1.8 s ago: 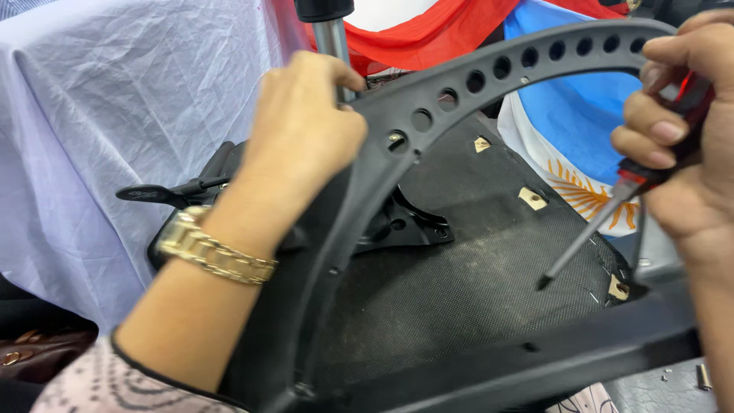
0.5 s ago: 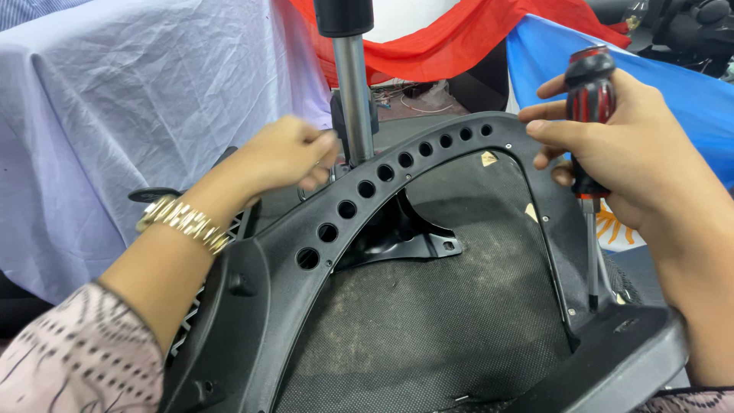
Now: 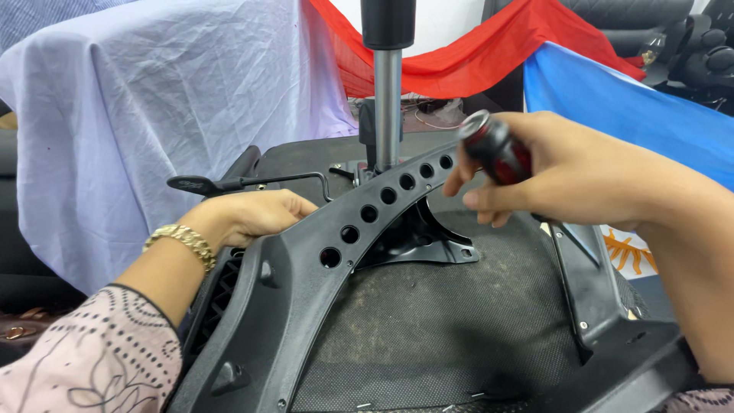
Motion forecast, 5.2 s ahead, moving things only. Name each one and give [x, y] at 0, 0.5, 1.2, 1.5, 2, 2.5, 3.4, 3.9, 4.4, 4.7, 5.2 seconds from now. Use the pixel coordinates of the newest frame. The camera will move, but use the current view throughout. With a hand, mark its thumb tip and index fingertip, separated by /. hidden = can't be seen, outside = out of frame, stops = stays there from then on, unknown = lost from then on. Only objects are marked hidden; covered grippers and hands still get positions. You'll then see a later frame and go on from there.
red and black screwdriver: [513, 170] [408, 217] [416, 173] [421, 171] [424, 171] [426, 169] [564, 99] outside outside outside outside
black plastic armrest with round holes: [389, 203] [381, 201] [387, 190] [388, 192] [389, 192] [390, 191] [413, 188] [413, 188] [413, 188] [413, 188] [407, 189]
slim black screwdriver: hidden hidden hidden hidden hidden [344, 155] [460, 120] [669, 220] [720, 344] [713, 389] [713, 389]
left hand: [319, 238]/[338, 233] [327, 233]/[337, 235] [339, 193]/[346, 201] [337, 177]/[346, 179] [359, 178]/[365, 179] [343, 159]/[343, 158] [529, 60]/[509, 109] outside/[708, 226] [692, 338]/[680, 331] [685, 343]/[669, 332] [721, 235]/[702, 222]
right hand: [463, 204]/[459, 181] [399, 245]/[389, 217] [421, 198]/[383, 146] [423, 193]/[384, 142] [421, 190]/[385, 141] [421, 188]/[386, 139] [512, 111]/[527, 53] [702, 243]/outside [733, 373]/outside outside outside

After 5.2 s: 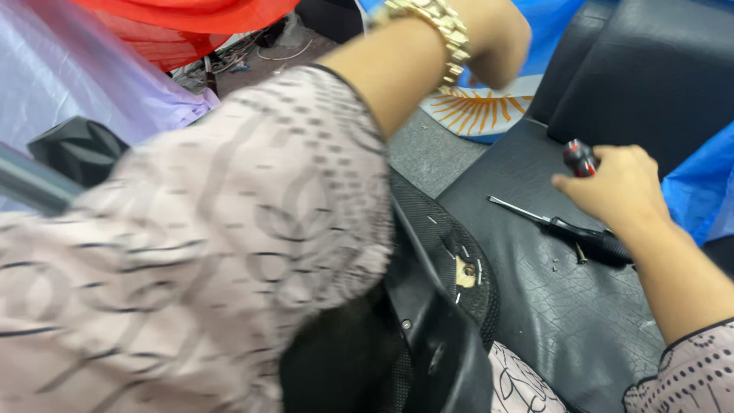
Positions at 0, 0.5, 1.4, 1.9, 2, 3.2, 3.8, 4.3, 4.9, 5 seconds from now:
red and black screwdriver: [583, 162] [352, 80] outside [22, 85] [28, 85] [11, 102] outside outside outside outside
black plastic armrest with round holes: [144, 200] [132, 208] [83, 244] outside outside [11, 329] outside outside outside outside
left hand: [503, 83]/[488, 73] [227, 57]/[201, 91] [161, 111]/[190, 120] [86, 198]/[119, 143] [99, 244]/[135, 184] [89, 203]/[126, 232] [92, 201]/[126, 234] [106, 208]/[136, 237] [97, 186]/[116, 173] [88, 178]/[119, 158]
right hand: [555, 182]/[581, 167] [317, 129]/[343, 99] outside outside outside outside outside outside unknown

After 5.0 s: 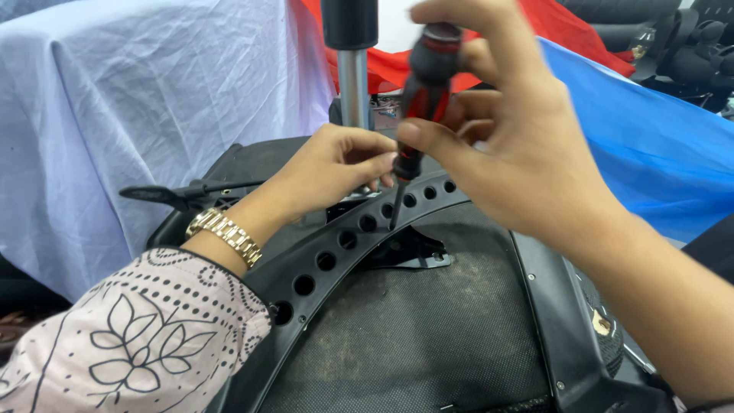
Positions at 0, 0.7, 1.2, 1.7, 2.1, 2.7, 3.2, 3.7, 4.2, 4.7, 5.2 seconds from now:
red and black screwdriver: [422, 115] [342, 178] [266, 291] [345, 202] [486, 139] [484, 160] [438, 198] [484, 169] [483, 168] [472, 167] [455, 157]
black plastic armrest with round holes: [350, 247] [350, 247] [350, 247] [350, 247] [350, 247] [342, 269] [323, 288] [352, 262] [357, 258] stops
black office chair seat with gas cylinder: [396, 255] [384, 292] [375, 208] [383, 308] [381, 278] stops
left hand: [392, 168]/[404, 164] [363, 92]/[344, 68] [385, 84]/[377, 96] [404, 123]/[402, 111] [388, 137]/[368, 101] [375, 247]/[389, 237] [406, 261]/[406, 248] [387, 238]/[413, 230] [376, 227]/[415, 229] [372, 231]/[412, 232] [363, 209]/[378, 199]
right hand: [404, 133]/[430, 11] [311, 212]/[336, 135] [279, 323]/[263, 261] [327, 247]/[332, 185] [450, 128]/[519, 60] [456, 138]/[525, 83] [440, 157]/[476, 121] [486, 128]/[537, 112] [486, 130]/[547, 104] [456, 143]/[522, 102] [445, 154]/[506, 65]

